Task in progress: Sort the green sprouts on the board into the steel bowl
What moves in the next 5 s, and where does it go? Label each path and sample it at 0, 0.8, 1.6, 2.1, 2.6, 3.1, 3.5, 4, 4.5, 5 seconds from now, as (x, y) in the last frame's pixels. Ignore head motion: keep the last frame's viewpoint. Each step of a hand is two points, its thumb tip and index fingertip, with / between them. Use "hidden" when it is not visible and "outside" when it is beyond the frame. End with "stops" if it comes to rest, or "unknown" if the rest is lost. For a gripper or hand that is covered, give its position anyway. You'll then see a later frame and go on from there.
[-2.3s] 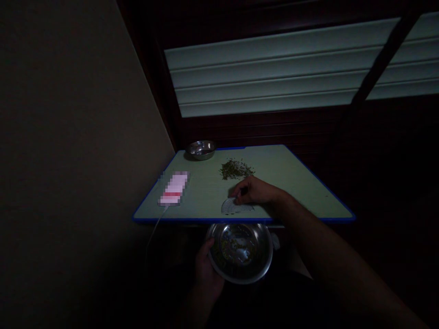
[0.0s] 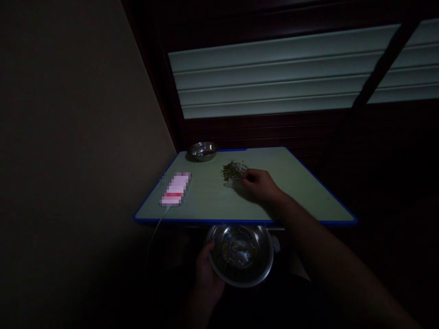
clear plastic scraper: (237, 179) (245, 170) (249, 173) (246, 173) (245, 176) (243, 175) (241, 178) (242, 175) (247, 178) (244, 183)
right hand: (241, 181)/(242, 182) (252, 173)/(249, 173) (255, 172)/(256, 174) (254, 176)/(254, 178) (251, 177)/(251, 178) (249, 180)/(248, 181) (246, 182)/(245, 183) (249, 177)/(249, 180) (254, 181)/(255, 183) (250, 185)/(251, 186)

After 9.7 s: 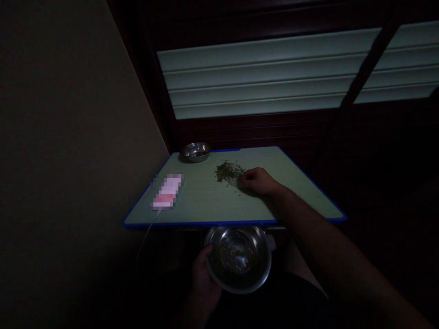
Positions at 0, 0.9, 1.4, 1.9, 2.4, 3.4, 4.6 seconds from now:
clear plastic scraper: (236, 182) (235, 178) (231, 181) (231, 182) (232, 181) (231, 181) (230, 189)
right hand: (242, 183)/(245, 185) (239, 182)/(239, 184) (237, 183)/(237, 184) (237, 183)/(237, 185) (239, 183)/(238, 184) (236, 184)/(235, 184) (233, 189)/(230, 181)

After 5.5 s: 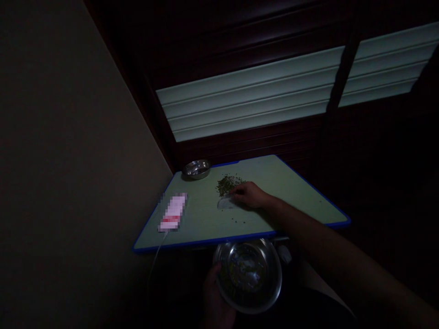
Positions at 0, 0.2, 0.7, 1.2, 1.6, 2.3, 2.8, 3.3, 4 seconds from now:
clear plastic scraper: (227, 202) (224, 206) (230, 215) (235, 218) (235, 226) (235, 220) (247, 193) (244, 193) (240, 192)
small bunch of green sprout bits: (237, 221) (237, 221) (237, 221) (239, 225) (241, 234) (241, 229) hidden hidden hidden
right hand: (234, 198)/(229, 195) (229, 200)/(224, 197) (233, 206)/(226, 206) (241, 212)/(235, 210) (244, 221)/(240, 219) (245, 220)/(241, 217) (256, 196)/(254, 195) (249, 195)/(249, 195) (243, 195)/(244, 197)

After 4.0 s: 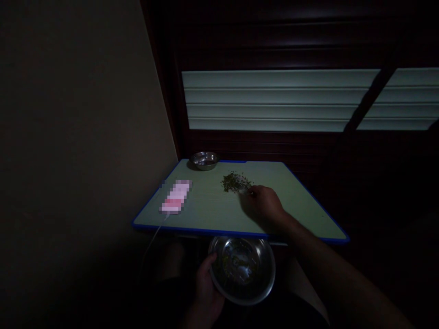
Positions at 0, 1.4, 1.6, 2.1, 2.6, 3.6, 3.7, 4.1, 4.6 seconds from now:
clear plastic scraper: (245, 190) (237, 194) (234, 193) (226, 193) (219, 192) (239, 192) (238, 192) (240, 188) (242, 187)
right hand: (248, 194)/(247, 196) (238, 197)/(242, 202) (234, 196)/(238, 202) (228, 198)/(228, 200) (220, 197)/(221, 199) (247, 192)/(249, 192) (247, 195)/(248, 194) (247, 190)/(245, 191) (248, 191)/(245, 191)

